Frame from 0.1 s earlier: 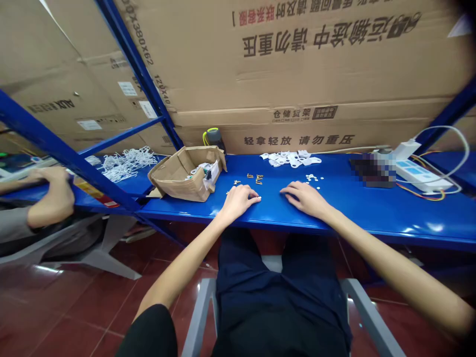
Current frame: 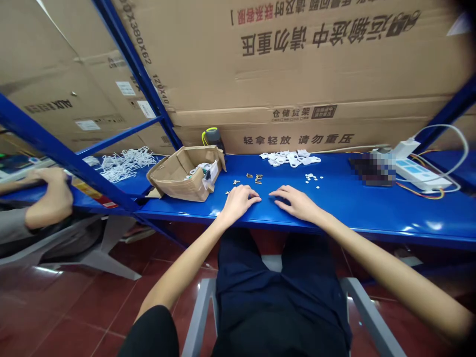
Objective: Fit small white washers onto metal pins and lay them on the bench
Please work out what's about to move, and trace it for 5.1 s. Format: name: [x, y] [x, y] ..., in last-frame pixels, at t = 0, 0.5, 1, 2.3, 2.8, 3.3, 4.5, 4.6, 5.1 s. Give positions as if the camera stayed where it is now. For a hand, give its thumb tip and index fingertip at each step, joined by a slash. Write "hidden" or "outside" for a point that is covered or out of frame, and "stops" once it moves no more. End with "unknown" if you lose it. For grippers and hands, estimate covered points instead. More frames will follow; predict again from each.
small brass pin: [260, 199] [258, 200] [257, 197] [238, 182] hidden hidden hidden hidden hidden
small brass pin: [237, 182] [237, 182] [237, 182] hidden [266, 198] [270, 200] [243, 180] [242, 180] hidden
left hand: [261, 198]/[260, 198] [257, 200]/[258, 200] [253, 197]/[254, 198] [236, 186]/[235, 183] [262, 197]/[263, 199] [270, 200]/[271, 202] [239, 180]/[240, 177] [238, 181]/[239, 179] [241, 183]/[240, 185]
right hand: [276, 201]/[268, 196] [261, 201]/[259, 200] [277, 196]/[276, 198] [303, 181]/[300, 173] [274, 202]/[269, 196] [272, 201]/[273, 202] [306, 181]/[301, 179] [301, 184]/[295, 182] [289, 189]/[285, 187]

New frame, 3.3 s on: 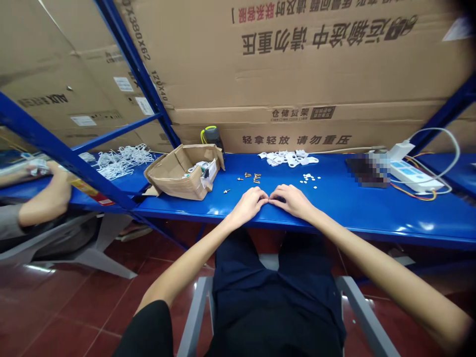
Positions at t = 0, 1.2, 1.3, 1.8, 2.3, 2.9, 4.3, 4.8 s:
small brass pin: [269, 199] [241, 179] [241, 179] hidden hidden hidden hidden hidden
small brass pin: [239, 178] hidden hidden [242, 182] [268, 199] [267, 200] [246, 179] [247, 177]
left hand: [268, 199]/[269, 201] [238, 179]/[238, 176] [236, 180]/[238, 178] [239, 182]/[238, 184] [267, 199]/[268, 201] [265, 199]/[265, 201] [244, 179]/[243, 179] [244, 177]/[243, 178]
right hand: [270, 200]/[271, 202] [304, 181]/[299, 178] [299, 183]/[293, 181] [287, 189]/[283, 187] [269, 200]/[268, 202] [277, 199]/[278, 202] [307, 178]/[304, 175] [307, 182]/[313, 176]

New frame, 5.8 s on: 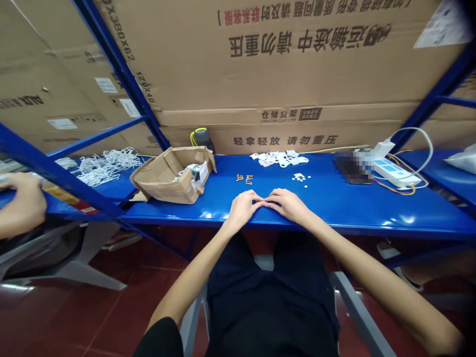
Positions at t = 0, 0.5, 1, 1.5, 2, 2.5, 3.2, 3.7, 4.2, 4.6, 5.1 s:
small brass pin: [264, 201] [266, 202] [239, 184] [241, 180] hidden hidden hidden hidden hidden hidden hidden
left hand: [266, 202]/[267, 202] [263, 203]/[264, 204] [236, 185]/[235, 184] [237, 180]/[236, 180] [231, 200]/[234, 202] [244, 203]/[255, 195] [251, 195]/[256, 187] [251, 192]/[256, 185] [252, 204]/[254, 197] stops
right hand: [265, 204]/[264, 203] [272, 202]/[269, 204] [300, 182]/[297, 184] [306, 184]/[307, 179] [299, 192]/[296, 185] [298, 194]/[296, 188] stops

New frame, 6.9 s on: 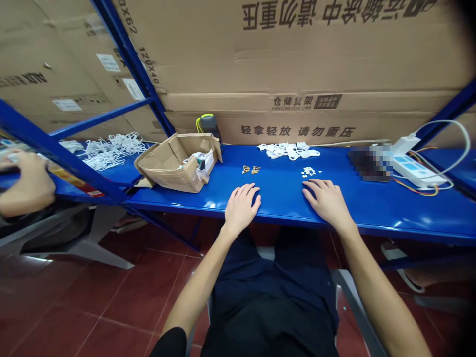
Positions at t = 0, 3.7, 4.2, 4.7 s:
right hand: [305, 190]/[303, 183] [305, 188]/[302, 182] [278, 167]/[271, 165] [263, 172]/[256, 169]

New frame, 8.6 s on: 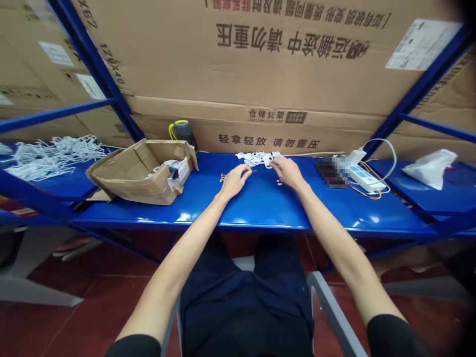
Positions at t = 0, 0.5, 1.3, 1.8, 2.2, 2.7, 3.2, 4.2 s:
small white washer: hidden [277, 180] [260, 167] [256, 168] [254, 172] stops
right hand: [271, 165]/[269, 167] [277, 180]/[275, 181] [259, 165]/[260, 166] [256, 166]/[256, 166] [254, 169]/[254, 167] [254, 171]/[253, 168] [253, 173]/[255, 170] [252, 174]/[254, 173]

